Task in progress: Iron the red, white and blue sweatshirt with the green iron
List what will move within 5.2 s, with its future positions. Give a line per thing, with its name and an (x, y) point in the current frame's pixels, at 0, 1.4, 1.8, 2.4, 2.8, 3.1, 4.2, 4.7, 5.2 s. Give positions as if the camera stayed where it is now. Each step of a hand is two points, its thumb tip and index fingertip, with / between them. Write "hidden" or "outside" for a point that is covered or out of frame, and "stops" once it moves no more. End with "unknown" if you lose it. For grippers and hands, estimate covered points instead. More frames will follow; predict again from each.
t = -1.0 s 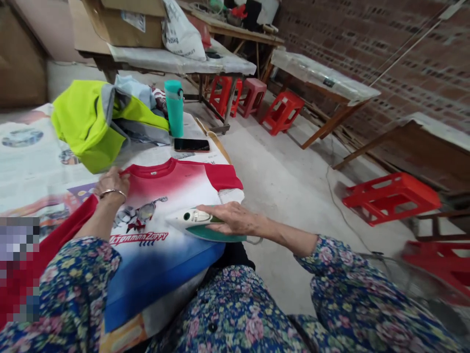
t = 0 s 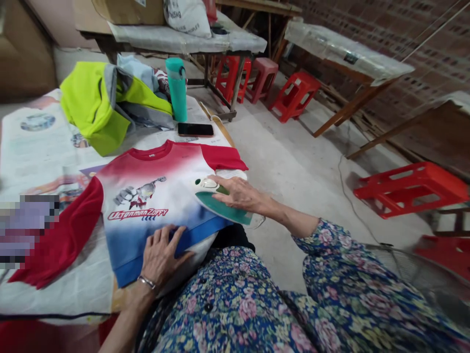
green and white iron: (222, 201) (214, 204) (205, 177) (164, 189) (167, 162) (211, 166) (238, 191) (202, 201) (204, 201)
right hand: (211, 198)/(202, 182) (200, 204)/(193, 187) (196, 170)/(192, 158) (151, 181)/(144, 171) (155, 148)/(156, 141) (205, 155)/(202, 143) (228, 182)/(223, 167) (193, 193)/(188, 178) (193, 192)/(191, 184)

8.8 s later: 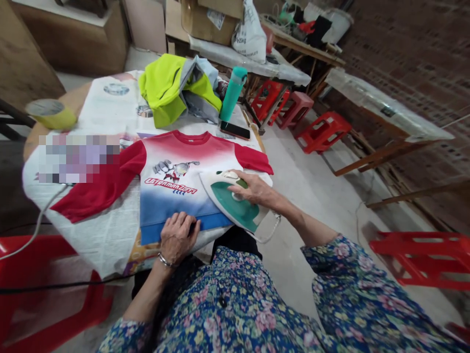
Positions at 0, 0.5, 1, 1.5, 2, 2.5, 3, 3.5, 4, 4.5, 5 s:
green and white iron: (235, 200) (210, 207) (185, 222) (241, 188) (190, 159) (212, 152) (244, 164) (237, 194) (232, 193) (234, 190) (239, 191)
red, white and blue sweatshirt: (189, 182) (189, 182) (189, 182) (189, 182) (189, 182) (189, 182) (189, 182) (191, 190) (178, 184) (182, 176) (182, 176)
left hand: (197, 218)/(194, 225) (152, 237)/(160, 229) (142, 231)/(137, 233) (191, 205)/(196, 193) (203, 207)/(198, 194) (202, 206)/(196, 193) (201, 200)/(195, 193) (174, 136)/(165, 138) (153, 136)/(145, 127) (197, 182)/(197, 170) (213, 227)/(222, 212)
right hand: (227, 188)/(222, 177) (199, 202)/(190, 188) (176, 226)/(164, 208) (232, 174)/(231, 167) (176, 155)/(171, 147) (204, 135)/(204, 132) (237, 150)/(236, 143) (227, 190)/(222, 174) (223, 189)/(218, 171) (227, 180)/(225, 169) (232, 185)/(229, 167)

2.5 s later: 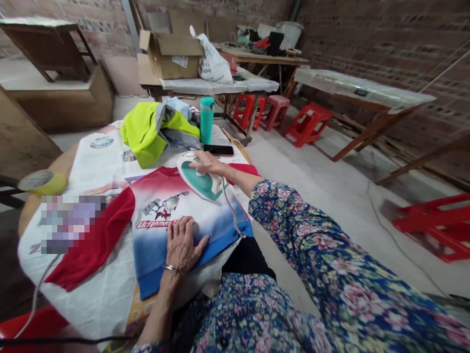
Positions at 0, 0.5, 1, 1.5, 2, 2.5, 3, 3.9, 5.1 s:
green and white iron: (201, 178) (234, 182) (233, 216) (229, 216) (230, 211) (235, 213) (219, 191) (206, 229) (233, 184)
left hand: (203, 234)/(195, 222) (201, 229)/(194, 222) (163, 172)/(155, 175) (143, 177)/(136, 171) (194, 211)/(192, 197) (219, 254)/(225, 235) (219, 257)/(228, 243) (208, 267)/(217, 261) (207, 260)/(212, 260)
right hand: (189, 166)/(188, 162) (224, 172)/(222, 165) (222, 214)/(214, 199) (218, 214)/(210, 196) (220, 204)/(217, 192) (226, 209)/(220, 189) (211, 183)/(206, 170) (208, 227)/(189, 207) (233, 181)/(224, 162)

